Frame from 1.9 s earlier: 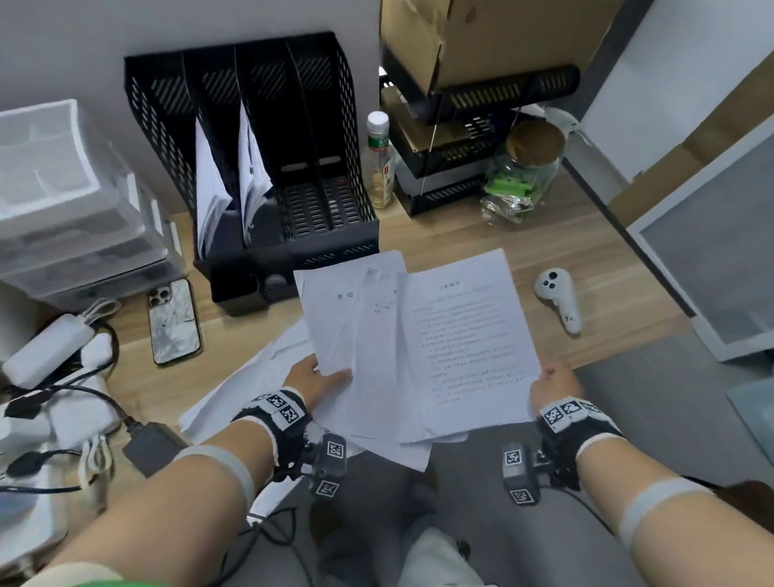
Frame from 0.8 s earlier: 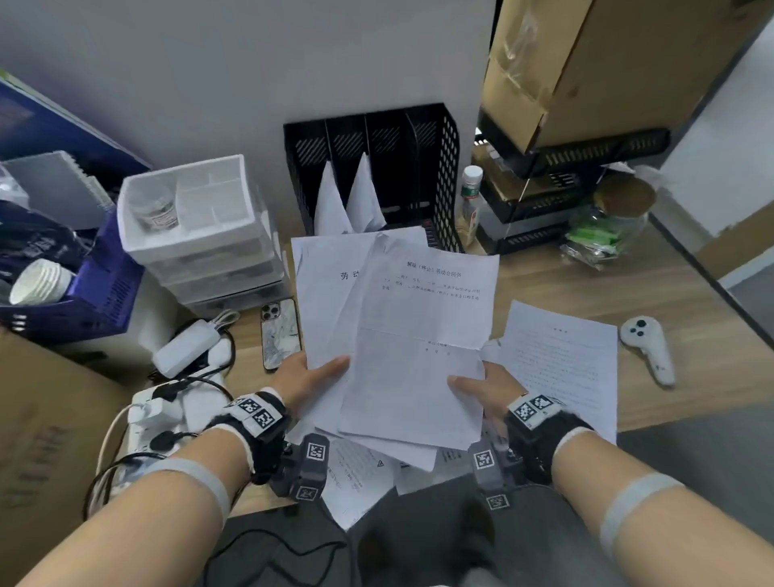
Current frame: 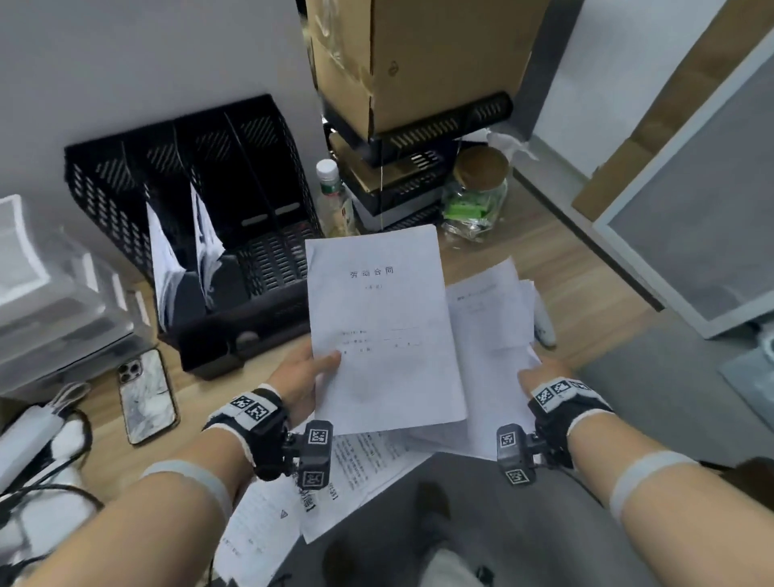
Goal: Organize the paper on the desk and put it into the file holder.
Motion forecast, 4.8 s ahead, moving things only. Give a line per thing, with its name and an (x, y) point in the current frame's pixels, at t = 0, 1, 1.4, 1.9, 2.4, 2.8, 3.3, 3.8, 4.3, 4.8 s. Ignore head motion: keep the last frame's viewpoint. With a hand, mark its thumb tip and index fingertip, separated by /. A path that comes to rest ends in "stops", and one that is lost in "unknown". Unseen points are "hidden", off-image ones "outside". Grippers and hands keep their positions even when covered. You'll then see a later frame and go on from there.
white paper stack with contract cover page: (383, 329) (455, 305) (420, 278) (418, 366) (417, 379) (416, 377) (421, 372) (407, 269) (419, 284) (322, 176)
left hand: (339, 360)/(350, 345) (407, 322)/(408, 301) (385, 272)/(382, 268) (375, 355)/(361, 356) (365, 392)/(365, 400) (370, 383)/(360, 382) (381, 383)/(383, 370) (391, 294)/(382, 284) (396, 303)/(391, 312) (311, 242)/(320, 203)
right hand: (525, 373)/(521, 358) (499, 325)/(500, 311) (503, 292)/(488, 285) (483, 360)/(482, 362) (476, 398)/(470, 406) (484, 381)/(484, 379) (467, 384)/(476, 376) (458, 284)/(458, 267) (457, 286)/(471, 279) (290, 183)/(301, 163)

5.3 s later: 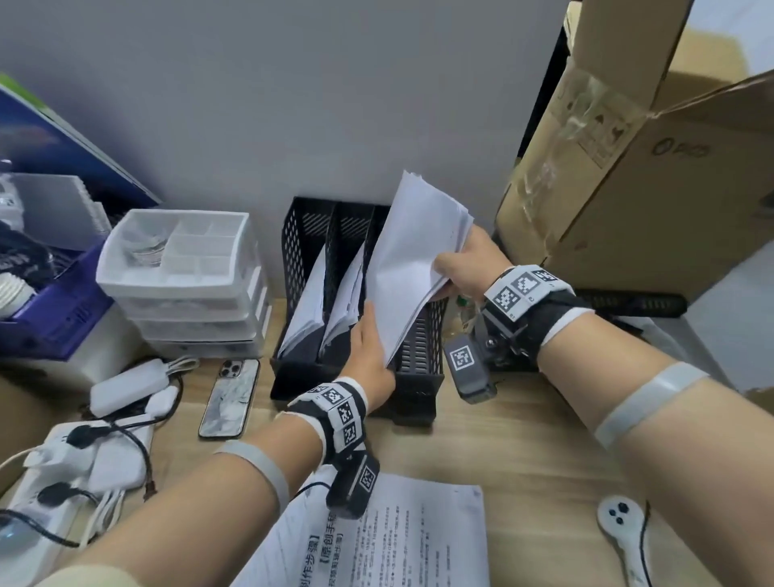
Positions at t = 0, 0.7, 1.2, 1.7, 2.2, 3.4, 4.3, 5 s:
white paper stack with contract cover page: (409, 260) (378, 280) (388, 304) stops
printed paper stack with bold bracketed headings: (387, 535) (387, 535) (381, 535) (380, 536) (398, 520) (381, 482) (396, 393) (411, 419)
left hand: (385, 374)/(370, 304) (378, 340)/(373, 328) (306, 478)/(299, 472) (305, 536)/(316, 522) (273, 485)/(275, 451) (327, 441)/(347, 443) (312, 400)/(319, 392) (330, 428)/(343, 429)
right hand: (439, 264)/(428, 235) (376, 308)/(372, 298) (445, 483)/(454, 454) (449, 545)/(464, 481) (459, 539)/(454, 524) (363, 482)/(360, 474) (390, 441)/(401, 425) (365, 447)/(431, 447)

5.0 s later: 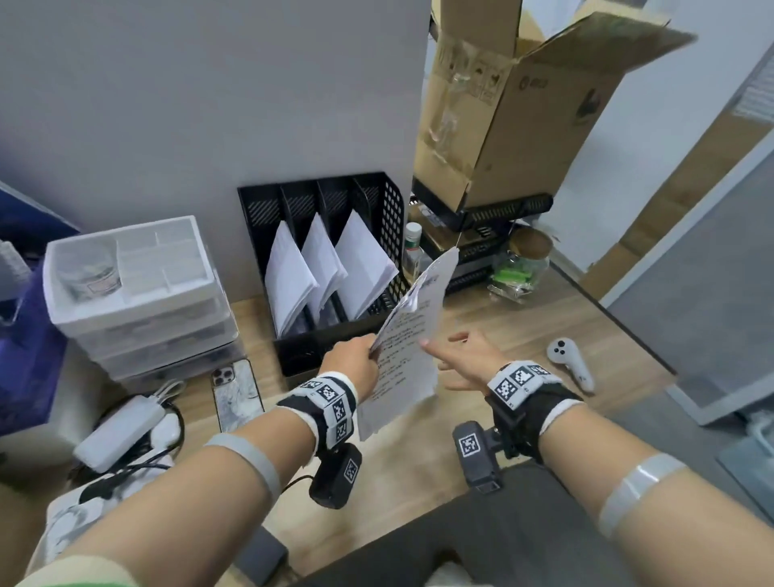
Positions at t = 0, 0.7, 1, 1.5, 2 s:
printed paper stack with bold bracketed headings: (409, 345) (429, 214) (417, 200) (395, 216) (394, 239)
left hand: (373, 352)/(380, 353) (436, 306)/(405, 255) (427, 288)/(397, 249) (399, 270)/(386, 253) (395, 272)/(383, 277)
right hand: (418, 340)/(451, 333) (454, 216)/(439, 186) (443, 200)/(429, 181) (405, 240)/(410, 244) (406, 250)/(394, 249)

